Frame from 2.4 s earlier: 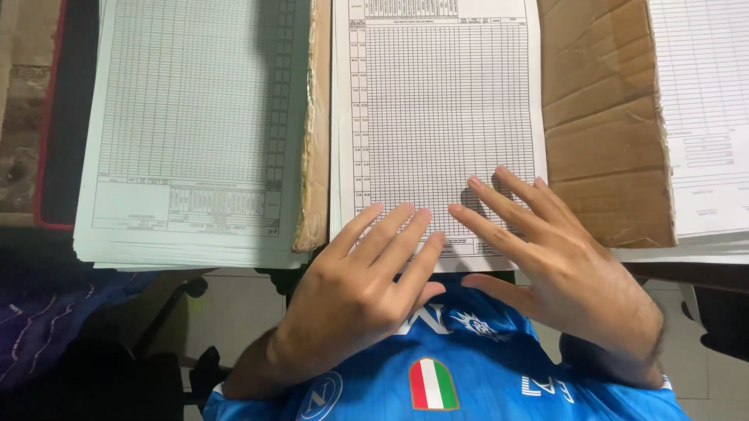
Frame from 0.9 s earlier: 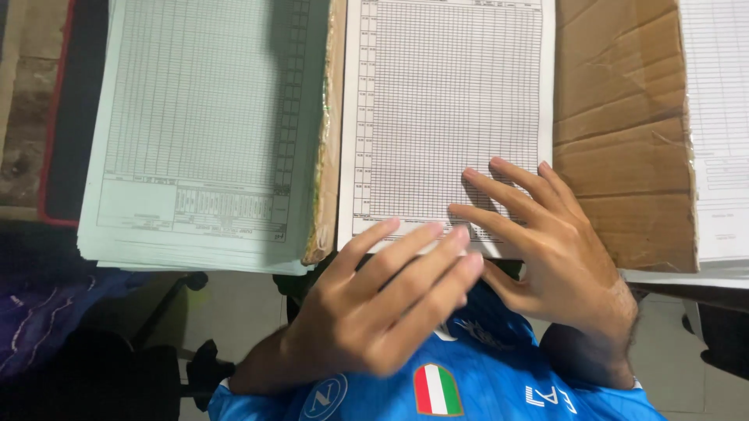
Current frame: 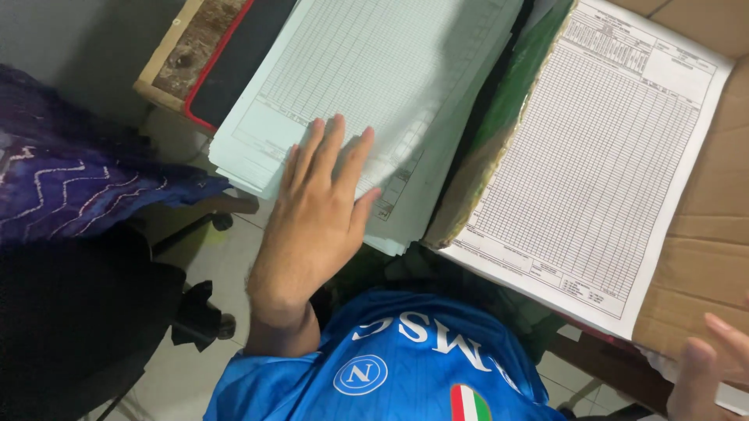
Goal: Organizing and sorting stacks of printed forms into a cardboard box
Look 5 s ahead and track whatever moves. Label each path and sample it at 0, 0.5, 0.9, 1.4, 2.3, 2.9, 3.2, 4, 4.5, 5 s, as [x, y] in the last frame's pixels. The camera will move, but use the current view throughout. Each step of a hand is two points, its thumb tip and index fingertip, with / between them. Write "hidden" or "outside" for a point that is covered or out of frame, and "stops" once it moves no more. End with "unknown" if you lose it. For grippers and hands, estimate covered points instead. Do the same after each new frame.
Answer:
pale green grid form: [369, 88] [391, 45] [638, 149] [640, 184] [639, 163] [652, 160] [652, 160] [652, 160] hidden hidden
white table form: outside outside outside outside outside outside outside outside [616, 178] [585, 175]
left hand: [373, 195]/[372, 134] [336, 146]/[327, 140] [613, 302]/[618, 294] [549, 324]/[617, 272] [541, 313]/[579, 235] [544, 310]/[579, 235] [548, 316]/[578, 235] [681, 366]/[735, 344] [530, 294]/[553, 281] [498, 311]/[539, 255]
right hand: [696, 338]/[705, 323] [709, 328]/[720, 314] [661, 335]/[727, 315] [606, 350]/[655, 300] outside outside outside outside [591, 326]/[595, 302] [532, 339]/[558, 277]

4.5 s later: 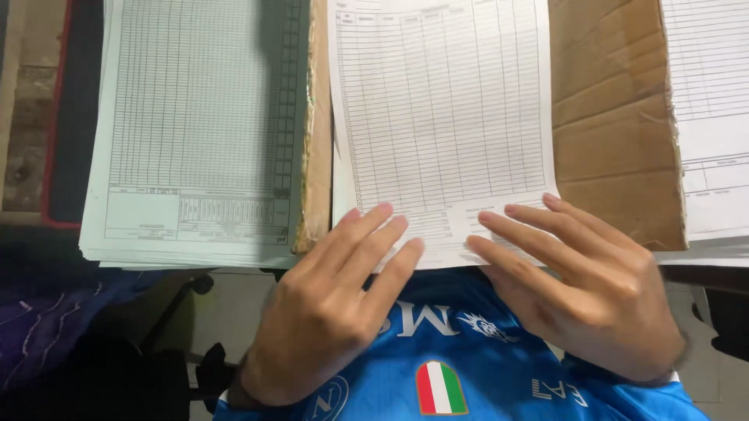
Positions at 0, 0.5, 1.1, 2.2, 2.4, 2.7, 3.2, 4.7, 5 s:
white table form: [442, 117] [441, 117] [439, 92] [444, 105] [444, 105] [444, 105] [444, 105] hidden hidden
pale green grid form: [197, 99] [197, 99] [197, 99] [197, 99] [209, 127] [209, 116] [283, 172] [443, 112] [442, 101]
left hand: [410, 264]/[421, 244] [420, 281]/[426, 214] [430, 254]/[425, 187] [300, 239]/[233, 170] [289, 237]/[236, 175] [197, 244]/[171, 173] [206, 264]/[187, 269] [469, 285]/[463, 195] [469, 265]/[460, 180]
right hand: [482, 267]/[472, 244] [463, 291]/[454, 226] [461, 254]/[455, 205] [436, 225]/[445, 216] [444, 213]/[449, 180] [436, 212]/[444, 169] [463, 196]/[458, 159] [482, 282]/[482, 212] [482, 267]/[483, 208]

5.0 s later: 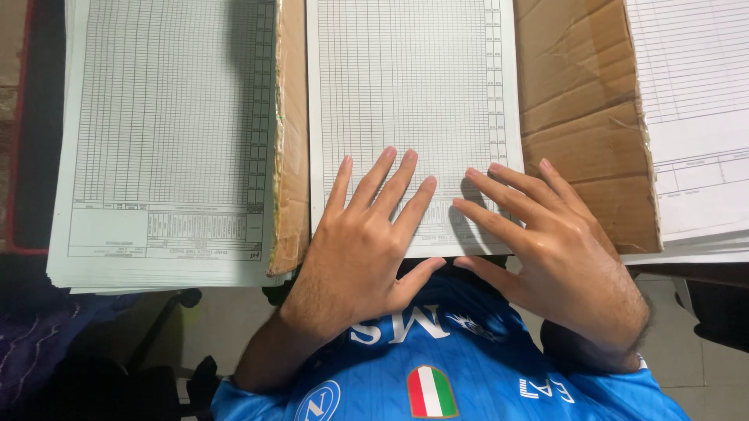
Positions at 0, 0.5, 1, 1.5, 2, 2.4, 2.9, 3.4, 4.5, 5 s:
white lined form: [696, 99] [696, 99] [696, 99] [702, 80] [658, 136] [523, 103] [413, 110] [411, 103] stops
left hand: [445, 264]/[432, 179] [443, 264]/[436, 180] [450, 265]/[444, 179] [454, 274]/[441, 177] [481, 259]/[455, 188] [424, 290]/[436, 278] [397, 280]/[403, 243] [384, 261]/[387, 219] [417, 269]/[392, 196] [431, 241]/[413, 186]
right hand: [458, 264]/[455, 205] [718, 270]/[710, 269] [635, 212]/[686, 156] outside [669, 241]/[687, 224] [477, 267]/[458, 239] [429, 273]/[409, 230] [446, 270]/[437, 195] [441, 269]/[431, 196] [441, 258]/[425, 187]

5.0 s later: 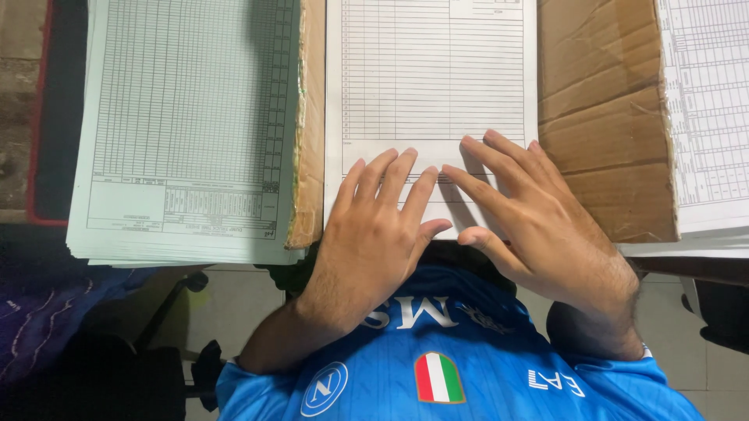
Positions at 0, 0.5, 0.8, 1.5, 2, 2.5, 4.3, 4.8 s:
pale green grid form: [187, 94] [187, 94] [187, 94] [187, 94] [187, 94] [187, 94] [173, 116] [349, 140]
left hand: [448, 223]/[433, 167] [458, 206]/[438, 132] [450, 202]/[426, 123] [455, 200]/[442, 117] [451, 207]/[437, 121] [457, 214]/[430, 116] [151, 224]/[137, 156] [322, 267]/[317, 238]
right hand: [460, 238]/[445, 168] [451, 210]/[442, 130] [444, 184]/[435, 126] [473, 215]/[463, 153] [486, 112]/outside [475, 230]/[427, 75] [475, 115]/outside unknown

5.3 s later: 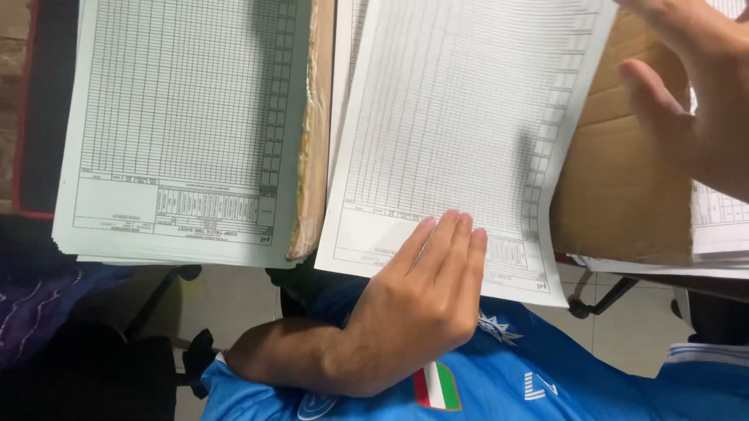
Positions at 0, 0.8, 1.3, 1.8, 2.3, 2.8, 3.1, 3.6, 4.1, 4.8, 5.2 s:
pale green grid form: [462, 129] [453, 100] [453, 89] [453, 89] [453, 89] [453, 89] [453, 89] hidden hidden hidden hidden
white landscape table form: [720, 205] [720, 205] [720, 205] [720, 205] [712, 169] [702, 117] [534, 107] [445, 95] stops
left hand: [465, 257]/[482, 232] [466, 265]/[470, 190] [467, 262]/[473, 188] [467, 264]/[475, 188] [471, 258]/[473, 185] [494, 272]/[480, 240] [461, 296]/[480, 278] [405, 273]/[424, 244] [385, 251]/[401, 222] [410, 249]/[434, 218] [446, 255]/[446, 219]
right hand: [629, 63]/outside [579, 213]/[569, 136] unknown

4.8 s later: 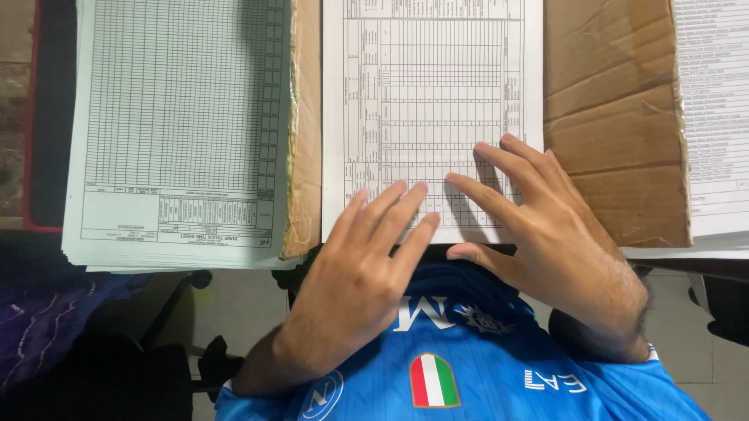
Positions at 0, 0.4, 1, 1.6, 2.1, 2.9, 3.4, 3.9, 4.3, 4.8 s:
pale green grid form: [181, 99] [181, 99] [181, 99] [181, 99] [181, 99] [181, 99] [163, 109] [157, 97] [352, 128] [463, 118]
left hand: [410, 245]/[433, 213] [447, 249]/[445, 214] [457, 223]/[452, 137] [461, 226]/[463, 155] [461, 293]/[461, 204] [278, 232]/[203, 163] [162, 260]/[152, 180] [130, 252]/[85, 217] [392, 297]/[401, 284] [496, 280]/[505, 264]
right hand: [454, 254]/[454, 176] [467, 265]/[453, 175] [471, 252]/[463, 156] [416, 99]/[397, 10] [437, 91]/[397, 7] [442, 89]/[405, 6] [411, 104]/[357, 9] [428, 200]/[336, 107] [432, 163]/[462, 60] [626, 272]/[548, 216]

